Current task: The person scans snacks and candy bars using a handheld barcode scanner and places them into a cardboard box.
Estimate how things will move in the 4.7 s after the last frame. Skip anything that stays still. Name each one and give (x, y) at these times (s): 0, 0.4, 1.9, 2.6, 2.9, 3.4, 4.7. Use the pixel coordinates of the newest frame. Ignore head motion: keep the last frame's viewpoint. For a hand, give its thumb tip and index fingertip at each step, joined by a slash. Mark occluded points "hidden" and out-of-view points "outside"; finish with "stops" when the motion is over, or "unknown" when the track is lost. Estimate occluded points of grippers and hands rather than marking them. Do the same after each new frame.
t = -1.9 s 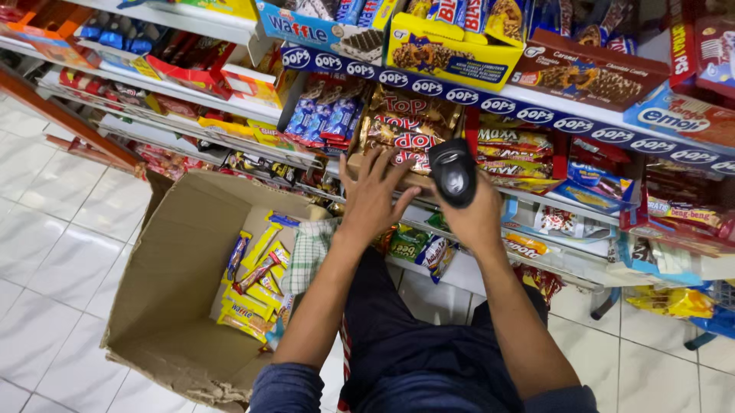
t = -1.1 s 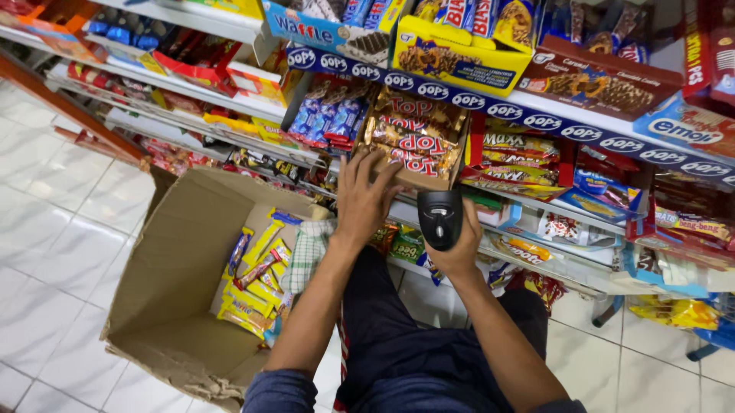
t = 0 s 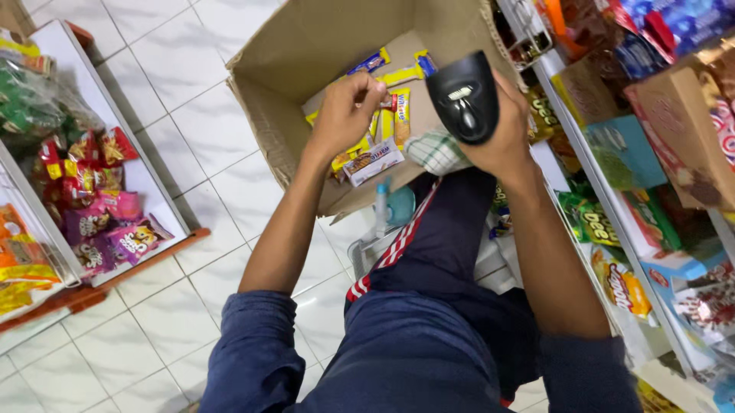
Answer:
black handheld barcode scanner: (464, 100) (388, 107) (387, 89) (464, 80) (492, 103) (525, 117) (544, 180)
bunch of red snack bars: (385, 102) hidden (358, 142) (405, 124) (423, 159) (429, 166) (450, 148)
green and white checkered cloth: (436, 151) (436, 151) (436, 151) (436, 151) (436, 151) (436, 151) (486, 170)
left hand: (385, 85)/(382, 96) (357, 118)/(358, 102) (358, 161)/(350, 148) (418, 147)/(417, 141) (432, 179)/(438, 171) (432, 181)/(438, 174) (467, 177)/(469, 147)
right hand: (453, 121)/(466, 77) (400, 122)/(396, 106) (396, 107)/(399, 92) (424, 104)/(435, 87) (444, 125)/(463, 99) (471, 133)/(490, 121) (490, 173)/(515, 160)

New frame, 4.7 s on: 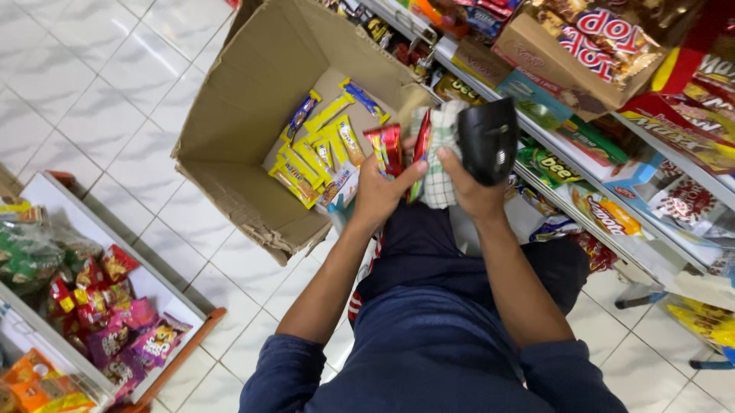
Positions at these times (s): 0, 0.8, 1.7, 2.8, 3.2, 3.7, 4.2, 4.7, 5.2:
black handheld barcode scanner: (487, 141) (467, 158) (527, 140) (467, 147) (334, 153) (278, 191) (355, 167) (493, 180) (515, 206)
bunch of red snack bars: (400, 149) (391, 149) (395, 170) (309, 145) (190, 196) (192, 247) (272, 184) (426, 159) (453, 165)
green and white checkered cloth: (439, 155) (433, 171) (458, 171) (371, 144) (253, 159) (236, 212) (238, 201) stops
left hand: (424, 166)/(415, 142) (405, 157)/(404, 144) (404, 176)/(407, 173) (313, 147)/(319, 124) (184, 205)/(185, 178) (195, 243)/(194, 240) (288, 187)/(287, 178) (433, 168)/(433, 154) (473, 180)/(466, 170)
right hand: (442, 155)/(457, 135) (429, 169)/(442, 148) (488, 156)/(489, 128) (440, 173)/(435, 145) (325, 158)/(297, 159) (268, 205)/(266, 200) (331, 201)/(332, 174) (458, 202)/(472, 175) (479, 217)/(492, 199)

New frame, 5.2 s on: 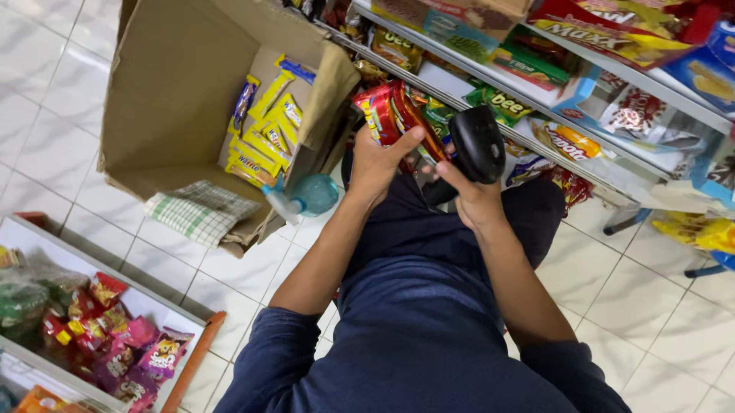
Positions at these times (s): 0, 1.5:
bunch of red snack bars: (397, 118) (415, 105)
left hand: (420, 129)/(413, 120) (426, 105)/(420, 99)
right hand: (439, 168)/(451, 145) (449, 166)/(453, 160)

